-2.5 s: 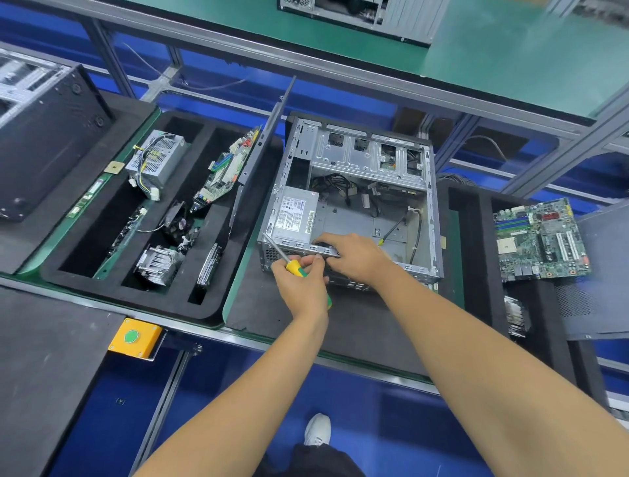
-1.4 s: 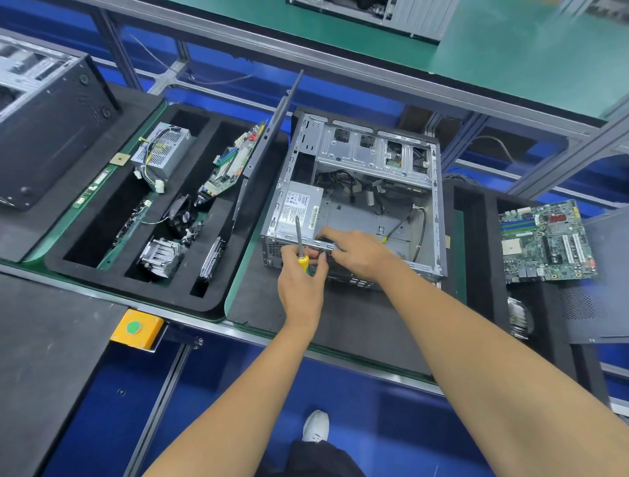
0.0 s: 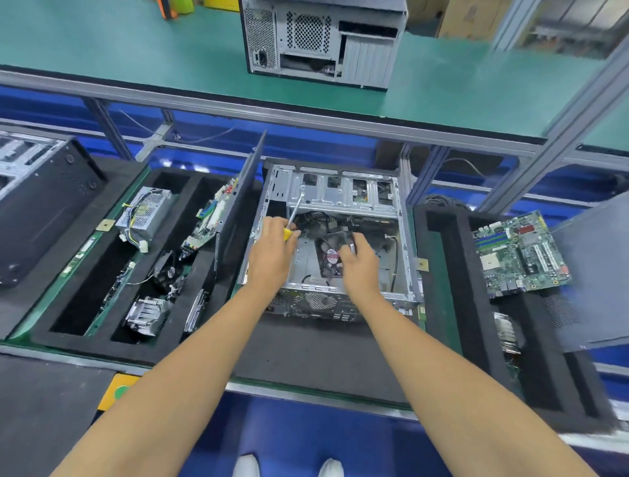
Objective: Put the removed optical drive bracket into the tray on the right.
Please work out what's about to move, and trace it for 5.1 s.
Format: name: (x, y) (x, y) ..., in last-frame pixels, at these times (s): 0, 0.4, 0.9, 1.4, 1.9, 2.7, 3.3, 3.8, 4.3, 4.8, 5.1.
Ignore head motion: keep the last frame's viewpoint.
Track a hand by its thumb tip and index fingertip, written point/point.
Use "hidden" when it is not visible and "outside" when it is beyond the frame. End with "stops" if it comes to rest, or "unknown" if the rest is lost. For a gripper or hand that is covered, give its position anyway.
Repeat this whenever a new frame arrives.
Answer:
green and yellow screwdriver: (287, 233) (307, 245) (444, 317) (461, 357) (469, 356) (464, 349) (511, 318) (502, 320) (479, 328) (507, 323) (509, 334)
black cooling fan: (334, 255) (401, 257) (507, 275) (530, 320) (532, 324) (546, 321) (560, 312) (530, 345) (502, 343) (533, 340) (525, 363)
left hand: (295, 232)/(288, 231) (322, 246)/(310, 244) (460, 323)/(453, 320) (463, 362)/(460, 352) (464, 355)/(463, 352) (473, 361)/(465, 350) (537, 331)/(525, 324) (525, 333)/(509, 327) (501, 333)/(481, 336) (521, 338)/(520, 325) (511, 352)/(515, 340)
right hand: (345, 250)/(339, 246) (412, 264)/(417, 254) (523, 282)/(524, 269) (544, 328)/(545, 321) (549, 330)/(543, 325) (561, 326)/(559, 316) (578, 321)/(576, 308) (564, 359)/(553, 334) (538, 357)/(506, 345) (550, 317)/(533, 326) (542, 330)/(529, 333)

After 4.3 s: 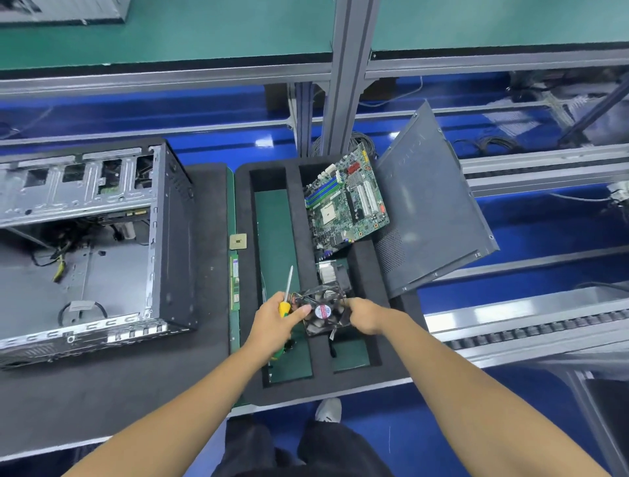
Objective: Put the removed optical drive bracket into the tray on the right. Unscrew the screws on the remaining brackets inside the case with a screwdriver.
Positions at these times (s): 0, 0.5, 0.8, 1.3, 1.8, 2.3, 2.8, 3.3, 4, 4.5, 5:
green and yellow screwdriver: (285, 308) (313, 294) (327, 300) (290, 282) (148, 264) (67, 240) (36, 155) (58, 148) (55, 143) stops
black cooling fan: (322, 311) (342, 304) (346, 321) stops
left hand: (308, 306)/(290, 315) (329, 306)/(325, 293) (331, 318)/(332, 305) (299, 280)/(298, 275) (154, 264)/(153, 244) (50, 231)/(82, 239) (70, 199)/(97, 210) (106, 202)/(119, 205) (102, 206)/(104, 207) (112, 209)/(103, 208) (100, 207)/(101, 209)
right hand: (360, 315)/(337, 308) (355, 274)/(346, 287) (359, 286)/(351, 291) (323, 271)/(319, 280) (148, 265)/(147, 270) (79, 252)/(87, 242) (38, 130)/(50, 136) (49, 122)/(67, 125) (42, 112)/(61, 118) (46, 115)/(58, 119) (47, 117)/(56, 120)

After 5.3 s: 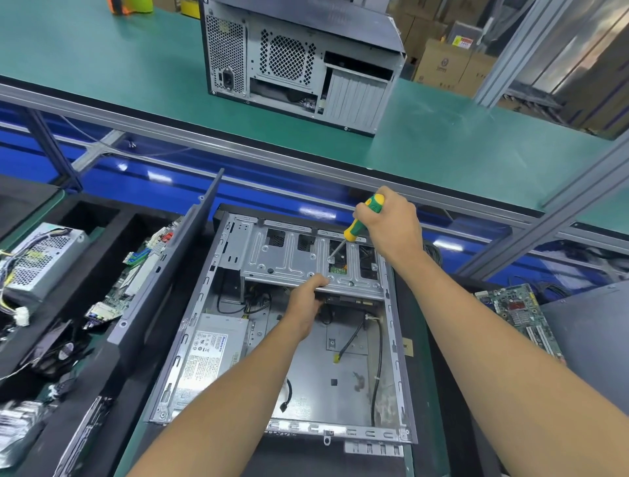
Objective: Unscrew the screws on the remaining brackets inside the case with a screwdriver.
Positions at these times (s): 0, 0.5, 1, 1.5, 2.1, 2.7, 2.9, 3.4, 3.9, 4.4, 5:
green and yellow screwdriver: (353, 231) (355, 235) (338, 231) (338, 229) (340, 232) (350, 233) (344, 231) (342, 233) (348, 232) stops
right hand: (361, 209)/(373, 216) (362, 215)/(373, 220) (346, 216)/(334, 219) (332, 205)/(341, 207) (336, 198)/(345, 204) (349, 196)/(359, 202) (353, 211)/(346, 212) (339, 203)/(349, 208) (346, 193)/(362, 203) (335, 200)/(350, 207) (342, 197)/(358, 207)

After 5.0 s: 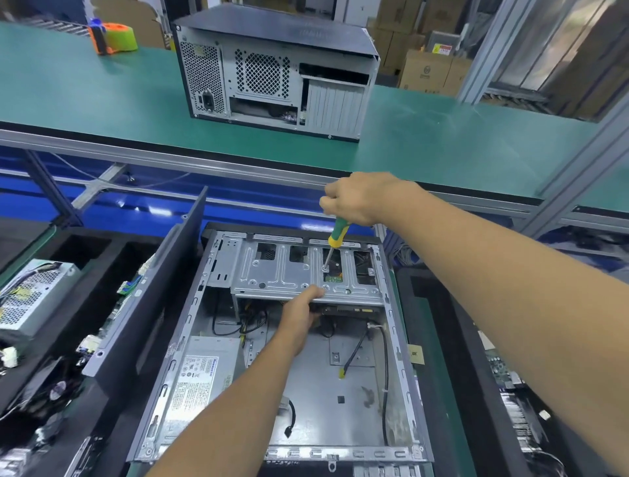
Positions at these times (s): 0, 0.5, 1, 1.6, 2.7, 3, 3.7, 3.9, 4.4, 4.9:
left hand: (326, 293)/(329, 295) (327, 294)/(331, 297) (325, 294)/(326, 295) (324, 295)/(326, 295) (325, 272)/(328, 264) stops
right hand: (326, 202)/(344, 209) (321, 207)/(331, 213) (326, 206)/(340, 209) (327, 204)/(329, 206) (328, 212)/(327, 206) (331, 216)/(330, 208) (329, 217)/(325, 208) (323, 203)/(334, 200) (326, 197)/(341, 200) (310, 199)/(325, 207)

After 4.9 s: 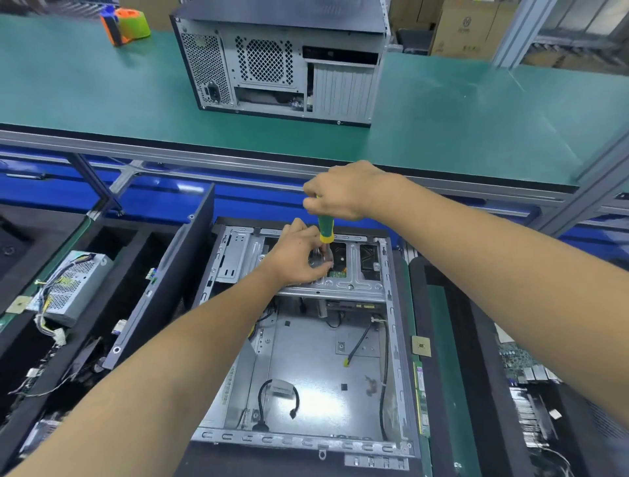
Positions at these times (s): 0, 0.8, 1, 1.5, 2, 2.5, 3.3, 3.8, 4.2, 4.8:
green and yellow screwdriver: (326, 234) (334, 231) (331, 231) (332, 232) (331, 232) (334, 228) (344, 226) (345, 235) (372, 233) (401, 320)
left hand: (331, 264)/(327, 261) (334, 262)/(327, 258) (334, 264)/(326, 259) (333, 264)/(326, 259) (332, 263)/(327, 258) (332, 263)/(324, 258) (328, 248)/(320, 247) (322, 242)/(321, 228) (321, 246)/(317, 238) (396, 314)/(392, 308)
right hand: (307, 200)/(323, 207) (321, 198)/(335, 201) (336, 213)/(324, 216) (336, 216)/(324, 214) (337, 212)/(325, 214) (345, 205)/(332, 206) (354, 201)/(341, 203) (353, 211)/(344, 211) (403, 212)/(411, 221) (393, 352)/(396, 321)

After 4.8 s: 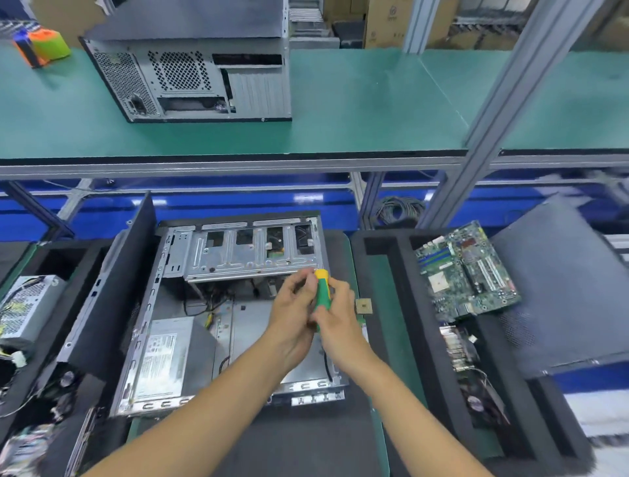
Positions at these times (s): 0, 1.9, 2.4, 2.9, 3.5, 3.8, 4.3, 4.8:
green and yellow screwdriver: (321, 279) (398, 335) (384, 307) (293, 264) (277, 237) stops
left hand: (315, 274)/(316, 272) (403, 361)/(400, 348) (382, 322)/(378, 294) (296, 268)/(283, 255) (262, 276)/(252, 283) (268, 270)/(263, 275) (267, 266)/(262, 275) (267, 263)/(260, 274)

